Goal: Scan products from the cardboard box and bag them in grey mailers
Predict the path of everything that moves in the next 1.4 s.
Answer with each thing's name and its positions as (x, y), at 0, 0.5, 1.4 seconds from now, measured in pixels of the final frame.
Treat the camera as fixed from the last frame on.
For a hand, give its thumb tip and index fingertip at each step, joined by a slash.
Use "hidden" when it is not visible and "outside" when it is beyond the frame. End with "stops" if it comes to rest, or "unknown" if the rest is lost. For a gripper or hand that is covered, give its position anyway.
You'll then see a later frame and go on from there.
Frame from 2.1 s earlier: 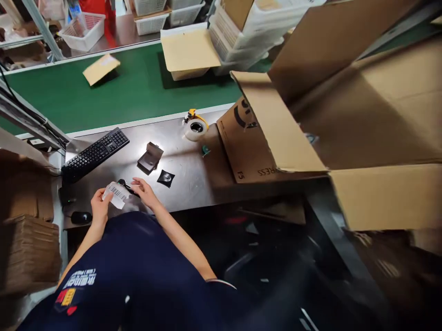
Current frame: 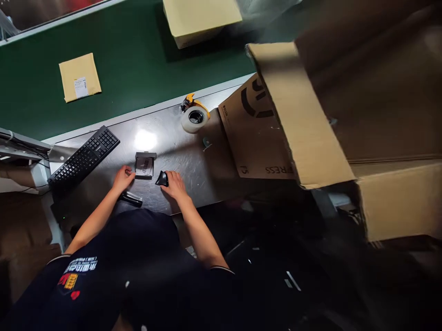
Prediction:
small black pouch: (162, 179) (144, 168) hidden
left hand: (133, 174)/(131, 172) (124, 182)/(123, 178) (134, 172)/(135, 169)
right hand: (163, 187)/(165, 173) (144, 174)/(142, 165) (149, 172)/(148, 162)

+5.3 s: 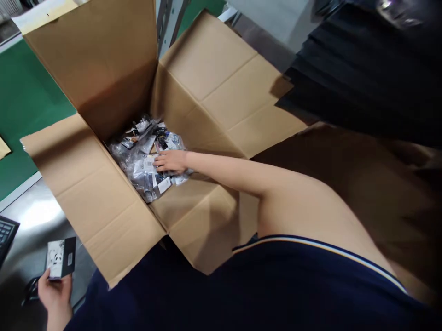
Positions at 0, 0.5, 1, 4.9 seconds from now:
right hand: (169, 167)/(155, 167) (176, 158)/(178, 161) (152, 134)/(151, 128) unknown

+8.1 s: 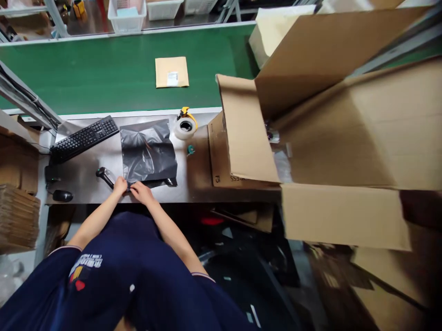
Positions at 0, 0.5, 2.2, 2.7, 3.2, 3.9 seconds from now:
grey plastic mailer: (148, 154) (145, 158) (146, 160) (146, 154) (143, 163) (145, 179)
thin adhesive backing strip: hidden (144, 187) hidden hidden (264, 318) hidden
left hand: (129, 180)/(127, 181) (123, 181)/(122, 185) (116, 200)/(117, 190) (122, 196)/(127, 176) (114, 202)/(122, 188) (115, 210)/(123, 206)
right hand: (137, 189)/(135, 188) (171, 188)/(172, 189) unknown

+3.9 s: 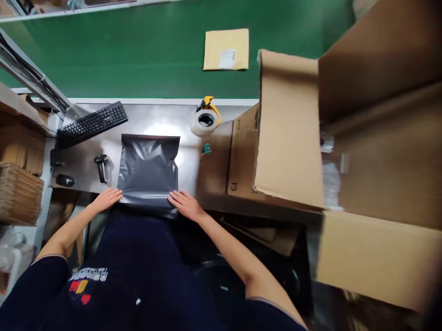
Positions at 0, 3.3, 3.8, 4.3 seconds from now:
grey plastic mailer: (148, 173) (152, 156) stops
white shipping label: hidden outside (144, 145) (151, 155)
left hand: (115, 199)/(122, 196) outside (129, 145)/(127, 150) (141, 157)/(138, 158)

